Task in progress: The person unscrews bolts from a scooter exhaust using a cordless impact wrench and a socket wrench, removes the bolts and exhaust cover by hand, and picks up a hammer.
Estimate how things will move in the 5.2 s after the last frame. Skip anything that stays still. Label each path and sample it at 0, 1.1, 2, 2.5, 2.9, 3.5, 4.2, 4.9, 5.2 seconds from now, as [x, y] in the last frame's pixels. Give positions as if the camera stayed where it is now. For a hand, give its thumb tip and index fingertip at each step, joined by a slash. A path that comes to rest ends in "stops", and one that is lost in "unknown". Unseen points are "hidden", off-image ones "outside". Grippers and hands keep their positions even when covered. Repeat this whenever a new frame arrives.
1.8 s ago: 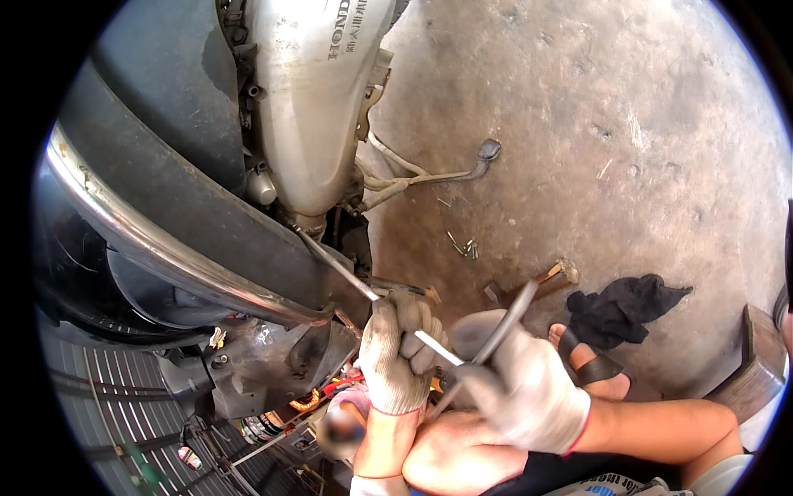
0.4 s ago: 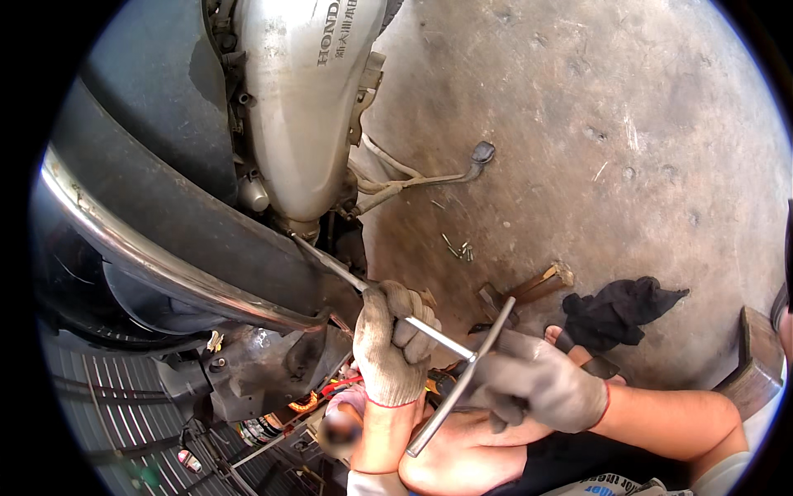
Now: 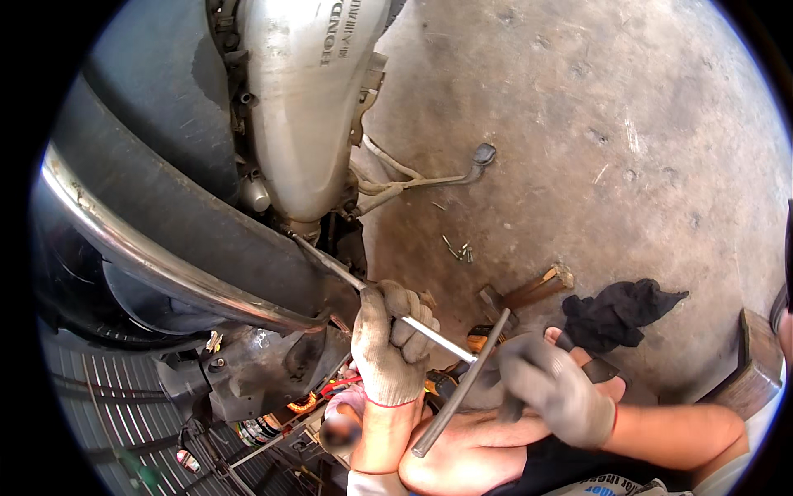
metal T-handle socket wrench: [413, 322] [415, 316] [418, 308] [415, 288] [395, 291] [404, 282] [425, 289] [544, 233] [597, 173]
left hand: [360, 287]/[396, 316] [367, 289]/[408, 317] [372, 280]/[409, 309] [375, 268]/[414, 289] [397, 291]/[438, 310] [401, 279]/[443, 293] [390, 267]/[431, 285] [511, 238]/[524, 248] [468, 215]/[454, 196]
right hand: [496, 393]/[486, 367] [487, 411]/[475, 385] [509, 357]/[480, 311] [485, 311]/[465, 314] [485, 354]/[465, 320] [489, 336]/[470, 318] [518, 332]/[501, 306] [613, 247]/[600, 236] [664, 152]/[665, 157]

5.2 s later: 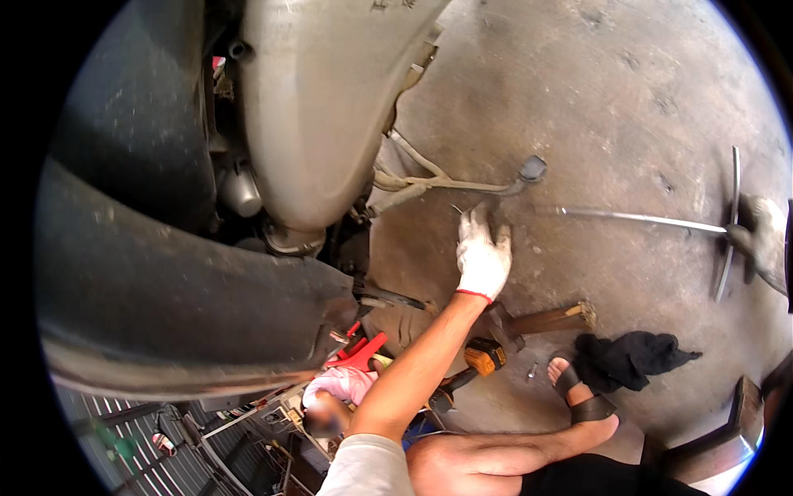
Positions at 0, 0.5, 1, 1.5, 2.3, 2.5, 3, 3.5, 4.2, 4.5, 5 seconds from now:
left hand: [505, 227]/[493, 202] [507, 237]/[489, 199] [503, 233]/[484, 200] [488, 219]/[486, 200] [511, 214]/[509, 195] [517, 215]/[508, 195] [513, 209]/[514, 192] [517, 209]/[510, 190] [489, 226]/[475, 203] [482, 240]/[460, 224] [489, 247]/[472, 221]
right hand: [739, 229]/[737, 233] [405, 278]/[361, 235] [340, 261]/[305, 221] [331, 250]/[313, 229] [375, 241]/[363, 237] [359, 249]/[344, 248] [359, 247]/[337, 243] [359, 251]/[348, 249] [521, 218]/[523, 205] [525, 246]/[527, 227] [588, 295]/[581, 273]

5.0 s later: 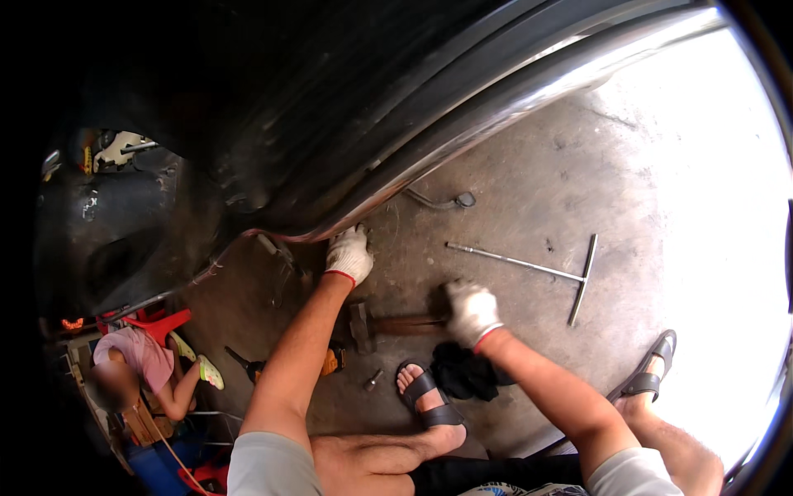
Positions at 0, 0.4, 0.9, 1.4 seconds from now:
wooden-handled sledge hammer: [390, 326] [405, 321] [693, 333] [662, 244]
left hand: [369, 248]/[362, 221] [418, 207]/[409, 181] [379, 188]/[385, 168] [359, 165]/[355, 147]
right hand: [451, 311]/[448, 293] [407, 314]/[411, 314] [703, 351]/[704, 329] [660, 240]/[651, 237]

